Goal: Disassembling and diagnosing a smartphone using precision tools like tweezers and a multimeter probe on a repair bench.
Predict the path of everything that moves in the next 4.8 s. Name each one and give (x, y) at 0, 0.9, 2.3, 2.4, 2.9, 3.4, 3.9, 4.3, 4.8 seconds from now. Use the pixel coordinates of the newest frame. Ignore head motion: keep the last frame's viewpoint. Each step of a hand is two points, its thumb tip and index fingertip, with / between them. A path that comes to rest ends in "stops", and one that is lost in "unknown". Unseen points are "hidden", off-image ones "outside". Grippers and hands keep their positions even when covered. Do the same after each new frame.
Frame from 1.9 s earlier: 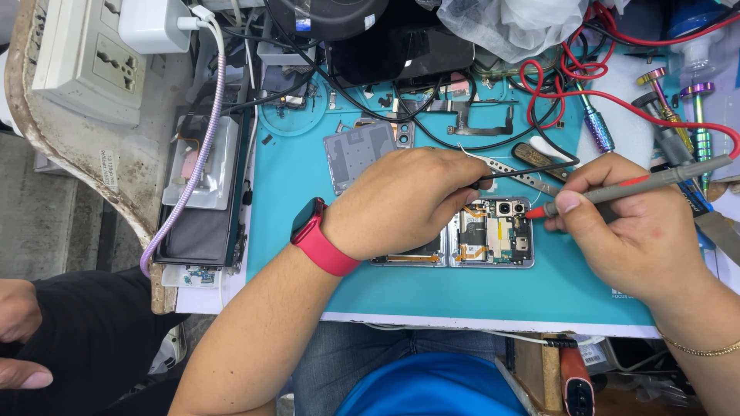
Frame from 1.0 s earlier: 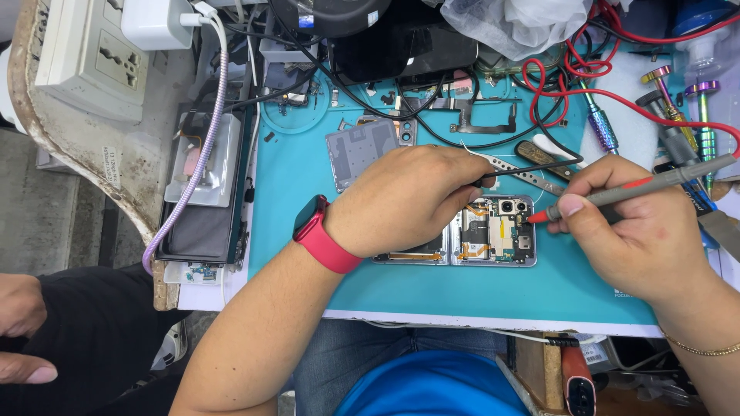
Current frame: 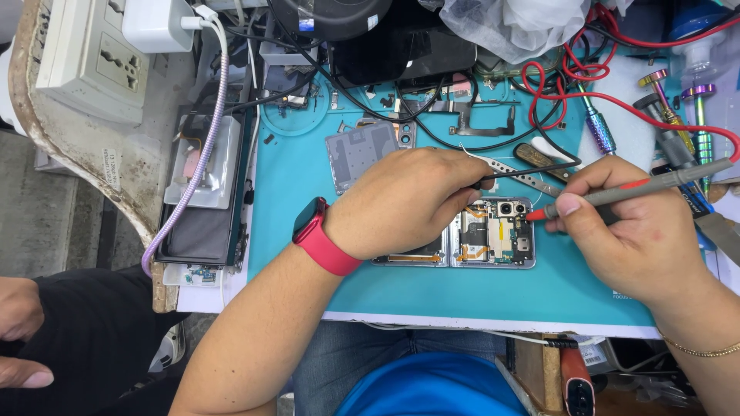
grey and red multimeter probe: (629, 190) (627, 190) (635, 184) (635, 184) (627, 192) (628, 190) (628, 191) (630, 186) (684, 159)
right hand: (564, 196)/(566, 202) (564, 196)/(567, 202) (579, 189)/(578, 197) (577, 189)/(576, 196) (572, 199)/(568, 201) (571, 198)/(570, 200) (570, 200)/(570, 202) (568, 194)/(569, 198) (615, 177)/(609, 179)

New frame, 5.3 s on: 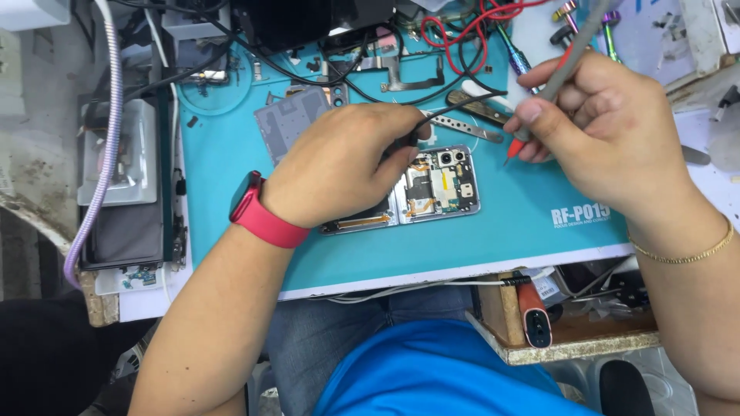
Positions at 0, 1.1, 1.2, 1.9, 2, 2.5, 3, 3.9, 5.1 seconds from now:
grey and red multimeter probe: (557, 79) (531, 116) (518, 102) (478, 37) (474, 35) (473, 39) (495, 54) (493, 70) (494, 73)
black multimeter probe: (409, 138) (430, 146) (428, 141) (403, 104) (401, 101) (404, 101) (410, 118) (409, 125) (408, 123)
black smartphone in grey case: hidden (597, 280) (597, 280) (597, 280) (597, 280) (597, 280) (597, 280) (594, 277) (610, 288)
wooden drawer: (584, 312) (584, 312) (584, 312) (636, 332) (636, 341) (636, 338) (627, 319) stops
left hand: (405, 148)/(415, 145) (439, 157)/(438, 146) (437, 150)/(431, 142) (418, 112)/(419, 106) (415, 110)/(417, 106) (416, 110)/(419, 107) (426, 126)/(417, 137) (422, 131)/(415, 141) (421, 132)/(411, 139)
right hand: (526, 103)/(527, 84) (517, 137)/(489, 102) (517, 141)/(490, 102) (619, 365)/(613, 352) (620, 373)/(613, 366) (630, 350)/(619, 329) (650, 306)/(661, 248) (603, 312)/(591, 249) (625, 315)/(602, 254)

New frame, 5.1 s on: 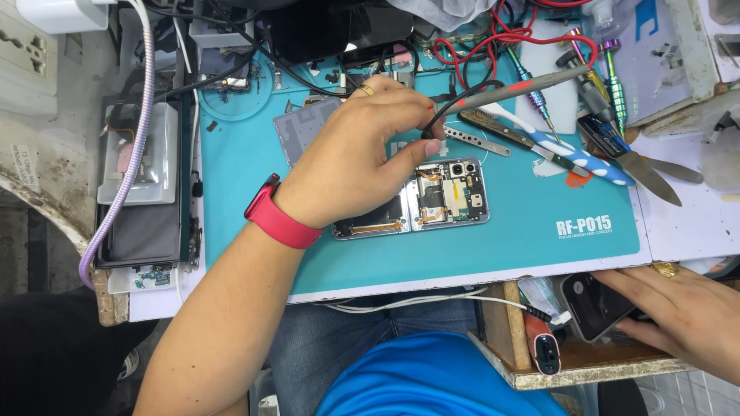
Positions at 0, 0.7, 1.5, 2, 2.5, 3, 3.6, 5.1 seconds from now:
grey and red multimeter probe: (511, 90) (511, 83) (510, 89) (510, 86) (509, 88) (510, 89) (523, 97) (570, 190)
black multimeter probe: (427, 134) (427, 133) (426, 134) (427, 131) (426, 133) (429, 132) (434, 151) (445, 160)
black smartphone in grey case: (607, 300) (633, 319) (641, 224) (648, 221) stops
left hand: (440, 142)/(429, 149) (439, 142)/(433, 150) (442, 143)/(439, 147) (443, 140)/(437, 146) (441, 140)/(438, 147) (441, 140)/(435, 148) (452, 165)/(450, 173) (443, 169)/(454, 163)
right hand: (621, 327)/(599, 267) (631, 366)/(621, 281) (635, 276)/(642, 199) (649, 254)/(629, 248) outside/(715, 297) (700, 244)/(678, 242) (512, 312)/(495, 289) (524, 189)/(519, 179)

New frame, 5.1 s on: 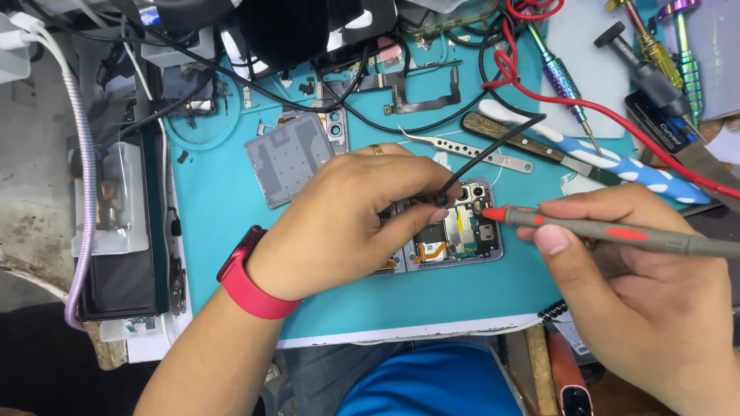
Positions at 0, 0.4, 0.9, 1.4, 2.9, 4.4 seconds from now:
grey and red multimeter probe: (613, 232) (611, 244) (608, 241) (617, 230) (540, 108) (539, 157)
black multimeter probe: (438, 199) (436, 198) (435, 196) (443, 205) (414, 198) (421, 228)
left hand: (437, 209)/(449, 203) (434, 208)/(437, 200) (431, 206)/(434, 198) (454, 218)/(444, 215) (435, 218)/(438, 203) (436, 253)/(446, 242)
right hand: (548, 229)/(542, 211) (546, 236)/(565, 222) (542, 233)/(559, 216) (579, 229)/(565, 206) outside (707, 315)/(666, 254)

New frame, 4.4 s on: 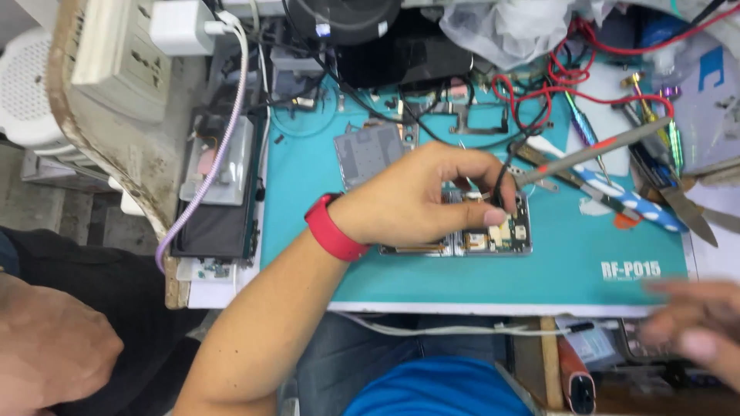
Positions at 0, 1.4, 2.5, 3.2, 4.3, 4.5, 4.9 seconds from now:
grey and red multimeter probe: (587, 154) (630, 214) (626, 221) (625, 223) (625, 223) (625, 224) (627, 218)
black multimeter probe: (495, 200) (489, 182) stops
left hand: (505, 217)/(510, 213) (487, 190)/(493, 187) stops
right hand: (686, 348)/(652, 295) (566, 209)/(555, 199) (556, 210)/(546, 208) stops

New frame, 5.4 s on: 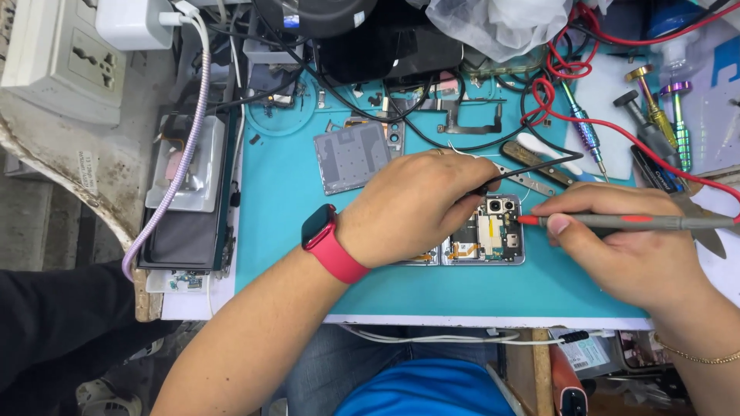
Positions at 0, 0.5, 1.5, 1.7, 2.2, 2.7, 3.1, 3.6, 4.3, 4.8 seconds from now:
grey and red multimeter probe: (627, 222) (627, 217) (626, 220) (627, 221) (626, 218) (630, 224) (628, 223) (642, 205) (634, 213) (627, 216)
right hand: (550, 215)/(538, 214) (551, 214)/(540, 213) (551, 213)/(542, 211) (552, 215)/(542, 213) (548, 218)/(539, 214) (552, 220)/(540, 217) (553, 217)/(540, 218) (581, 202)/(597, 193) (560, 210)/(583, 217) (553, 216)/(573, 222)

